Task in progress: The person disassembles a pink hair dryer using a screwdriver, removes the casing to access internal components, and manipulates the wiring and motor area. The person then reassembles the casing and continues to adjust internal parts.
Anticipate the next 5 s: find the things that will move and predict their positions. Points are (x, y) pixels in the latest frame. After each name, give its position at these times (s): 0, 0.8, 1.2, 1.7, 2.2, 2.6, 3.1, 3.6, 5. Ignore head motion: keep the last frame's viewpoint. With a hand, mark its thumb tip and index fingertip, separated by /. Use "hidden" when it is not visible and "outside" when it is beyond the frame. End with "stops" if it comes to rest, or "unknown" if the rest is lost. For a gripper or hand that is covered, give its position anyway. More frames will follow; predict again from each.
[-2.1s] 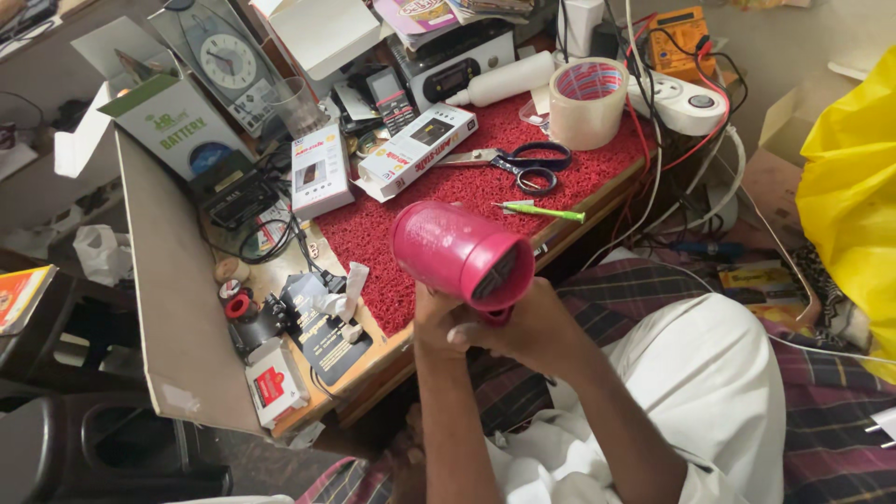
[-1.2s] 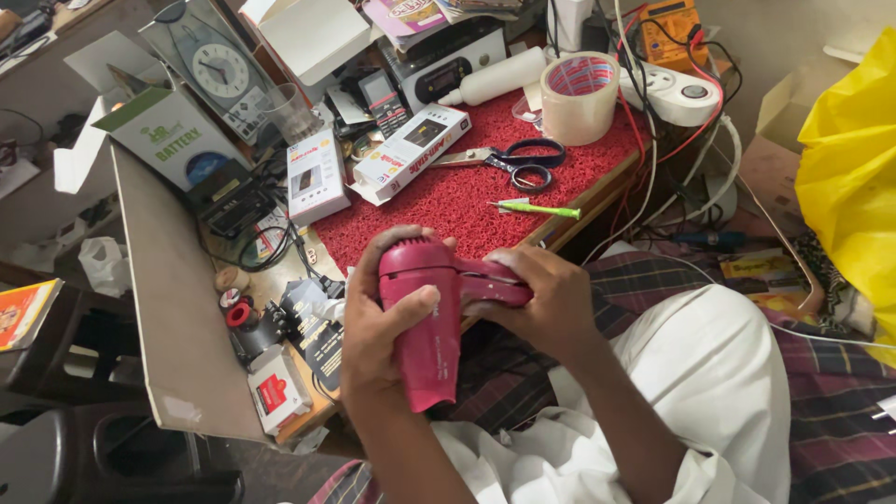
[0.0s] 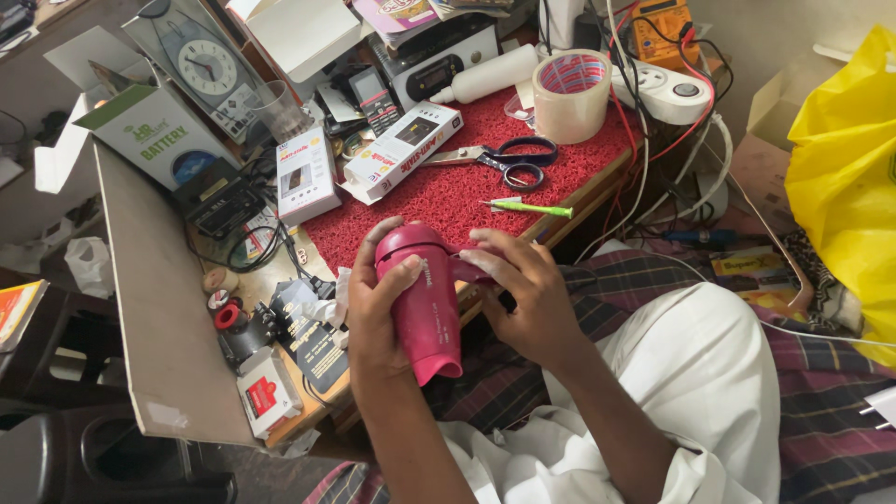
pink hair dryer: (424, 294) (438, 295) (434, 300) (443, 304) (438, 304) (438, 300) (439, 301) (473, 286) (458, 246)
left hand: (413, 262)/(396, 222) (435, 252)/(418, 219) (426, 264)/(413, 222) (435, 268)/(424, 226) (425, 261)/(416, 228) (425, 256)/(418, 228) (429, 255)/(423, 236) (429, 273)/(428, 217) (429, 236)/(415, 212)
right hand: (479, 292)/(466, 253) (483, 291)/(478, 254) (483, 294)/(471, 261) (492, 298)/(479, 259) (482, 296)/(481, 257) (485, 300)/(468, 257) (481, 304)/(471, 259) (481, 302)/(477, 246) (447, 364)/(441, 314)

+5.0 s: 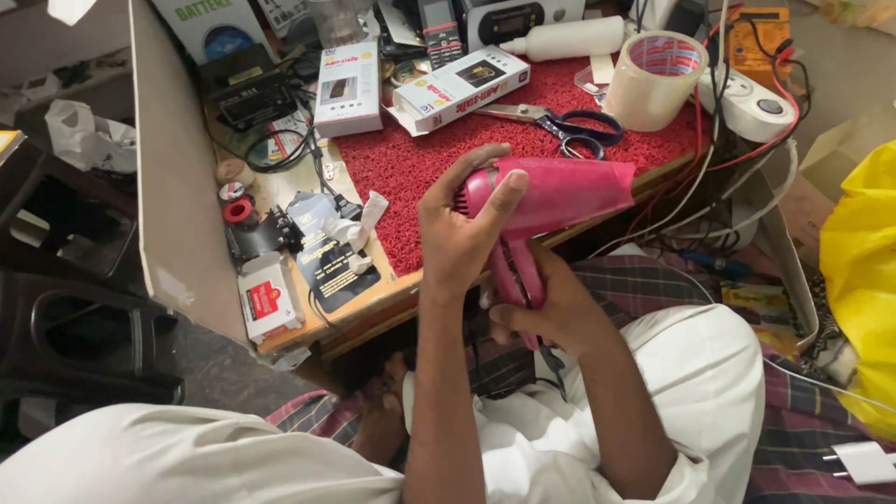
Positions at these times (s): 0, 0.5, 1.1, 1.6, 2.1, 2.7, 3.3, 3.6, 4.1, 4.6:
pink hair dryer: (539, 200) (552, 200) (595, 210) (618, 227) (619, 221) (575, 215) (514, 220) (518, 214) (534, 195) (561, 185)
left hand: (521, 180)/(507, 154) (564, 223)/(522, 150) (570, 192)/(556, 153) (540, 189)/(573, 167) (561, 181)/(592, 161) (542, 189)/(541, 165) (458, 214)/(480, 180) (475, 191)/(484, 168) (482, 170)/(473, 141) (556, 227)/(549, 199)
right hand: (492, 315)/(494, 266) (493, 314)/(498, 267) (666, 220)/(644, 161) (675, 219)/(663, 184) (686, 214)/(668, 175) (623, 243)/(599, 193) (468, 321)/(474, 283) (472, 318)/(479, 287) (494, 286)/(508, 255) (522, 248)/(557, 214)

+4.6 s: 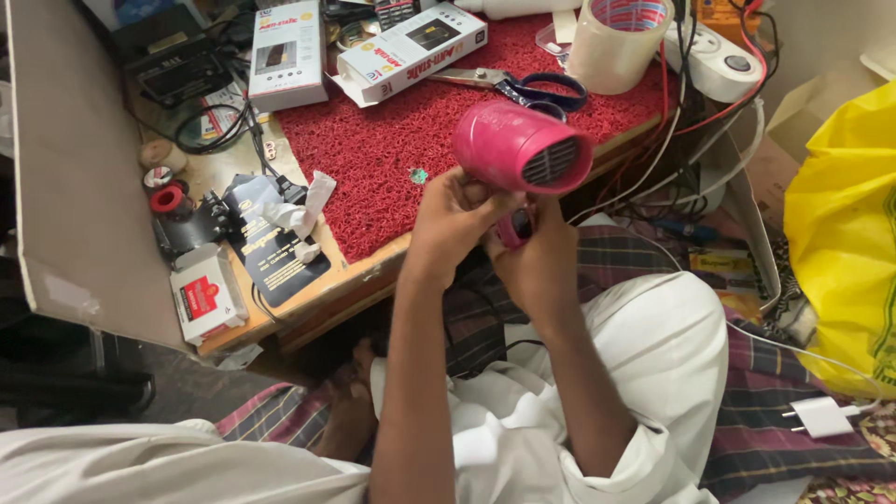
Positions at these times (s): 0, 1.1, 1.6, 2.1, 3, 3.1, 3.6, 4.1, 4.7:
pink hair dryer: (518, 154) (427, 160) (433, 175) (424, 172) (405, 176) (413, 170) (419, 184) (431, 179) (434, 165)
left hand: (515, 200)/(507, 171) (479, 179)/(501, 133) (485, 195)/(503, 146) (478, 194)/(498, 123) (470, 208)/(490, 98) (480, 208)/(490, 105) (500, 252)/(509, 118) (493, 255)/(526, 134) (482, 242)/(517, 143)
right hand: (481, 225)/(516, 187) (477, 227)/(505, 161) (496, 233)/(508, 168) (493, 241)/(508, 166) (497, 215)/(481, 190) (503, 208)/(480, 184) (482, 219)/(530, 197) (488, 216)/(531, 180) (486, 224)/(514, 172)

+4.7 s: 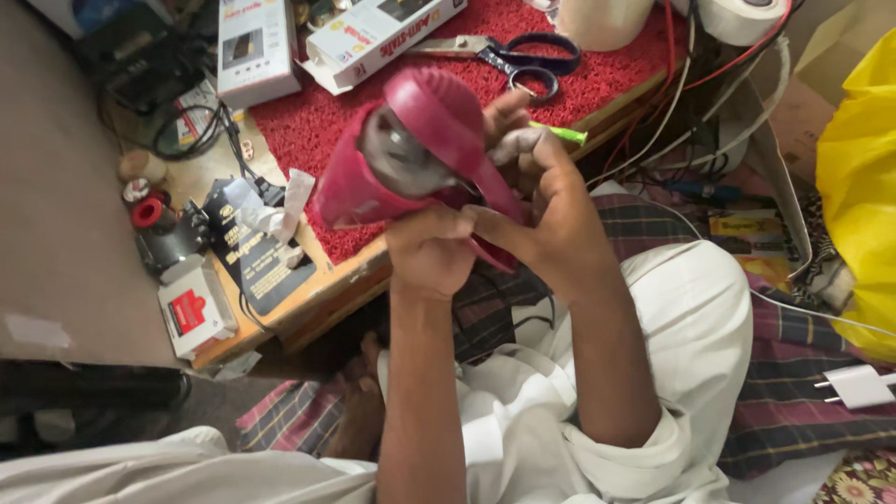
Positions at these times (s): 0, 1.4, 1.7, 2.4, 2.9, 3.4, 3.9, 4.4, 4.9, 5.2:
pink hair dryer: (400, 154) (355, 135) (342, 151) (371, 136) (375, 117) (383, 106) (410, 92) (454, 109) (498, 116) (550, 109)
left hand: (458, 237)/(493, 120) (430, 143)/(468, 95) (408, 181)/(438, 108) (426, 172)/(443, 137) (424, 152)/(437, 118) (410, 170)/(433, 139) (437, 164)/(439, 164) (460, 183)/(462, 148) (491, 182)/(488, 167) (505, 160)/(490, 164)
right hand: (466, 214)/(494, 153) (466, 239)/(471, 146) (458, 234)/(460, 144) (441, 225)/(455, 147) (450, 233)/(463, 246) (471, 230)/(455, 244) (495, 224)/(469, 268) (491, 198)/(446, 233) (454, 253)/(461, 234) (497, 209)/(499, 185)

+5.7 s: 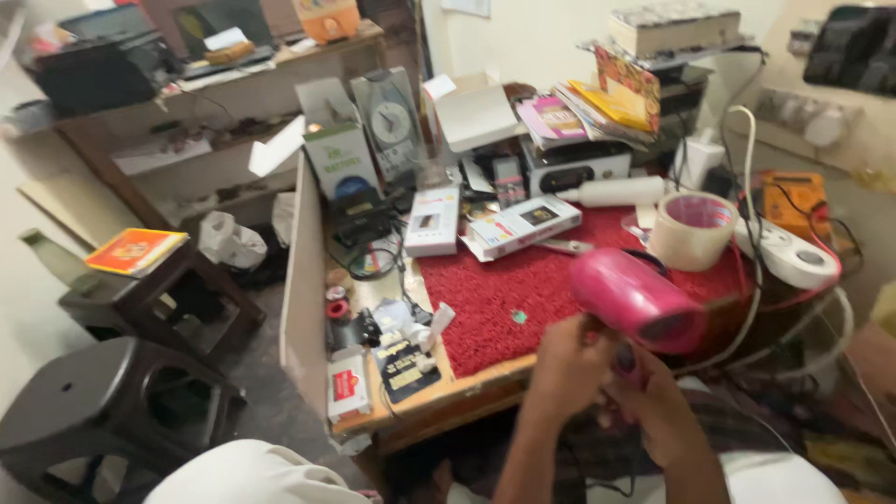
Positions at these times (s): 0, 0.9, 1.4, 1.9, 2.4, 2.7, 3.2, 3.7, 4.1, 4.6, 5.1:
pink hair dryer: (630, 301) (577, 282) (567, 287) (571, 280) (551, 288) (547, 290) (571, 283) (591, 278) stops
left hand: (607, 328)/(606, 331) (581, 341)/(605, 327) (580, 347)/(604, 322) (575, 330)/(607, 317) (572, 336)/(596, 322) (573, 341)/(595, 322) (594, 350)/(609, 329) (601, 335)/(615, 322) (608, 328)/(618, 313) (611, 340)/(635, 320) (613, 350)/(632, 324)
right hand: (601, 375)/(596, 361) (576, 371)/(570, 367) (573, 374)/(570, 373) (575, 370)/(574, 364) (562, 378)/(565, 361) (560, 381)/(563, 366) (577, 373)/(576, 359) (588, 368)/(589, 337) (594, 367)/(595, 340) (595, 364)/(594, 349) (594, 370)/(592, 357)

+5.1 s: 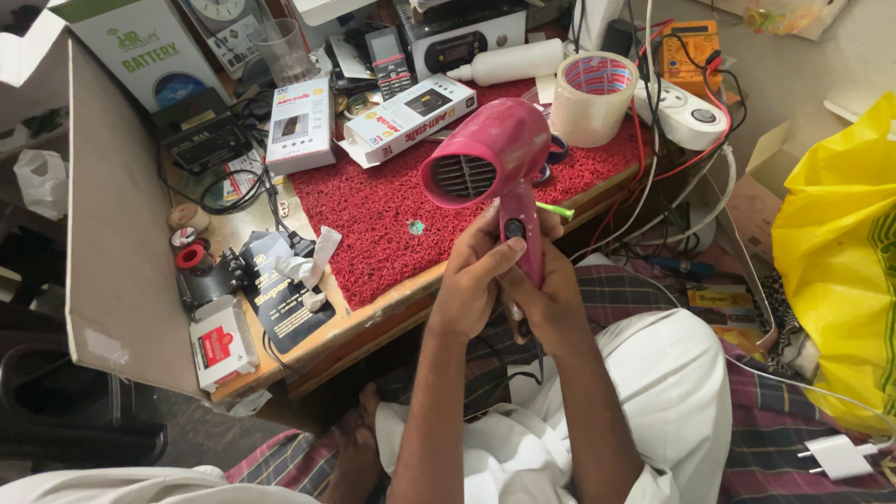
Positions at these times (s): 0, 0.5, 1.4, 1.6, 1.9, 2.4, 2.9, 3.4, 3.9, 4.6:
pink hair dryer: (494, 158) (514, 149) (504, 156) (497, 161) (497, 159) (489, 167) (493, 161) (483, 167) (497, 158) (510, 157)
left hand: (518, 241)/(537, 208) (533, 231)/(528, 196) (518, 229)/(538, 209) (514, 233)/(538, 213) (510, 213)/(537, 215) (508, 227)/(527, 204) (506, 230)/(533, 202) (514, 238)/(534, 213) (516, 222)/(534, 209) (499, 209)/(523, 204)
right hand: (503, 265)/(501, 251) (519, 257)/(519, 256) (512, 263)/(514, 227) (507, 264)/(510, 224) (505, 265)/(513, 220) (499, 269)/(506, 222) (500, 269)/(504, 226) (502, 267)/(502, 243) (505, 264)/(507, 232) (514, 263)/(505, 251)

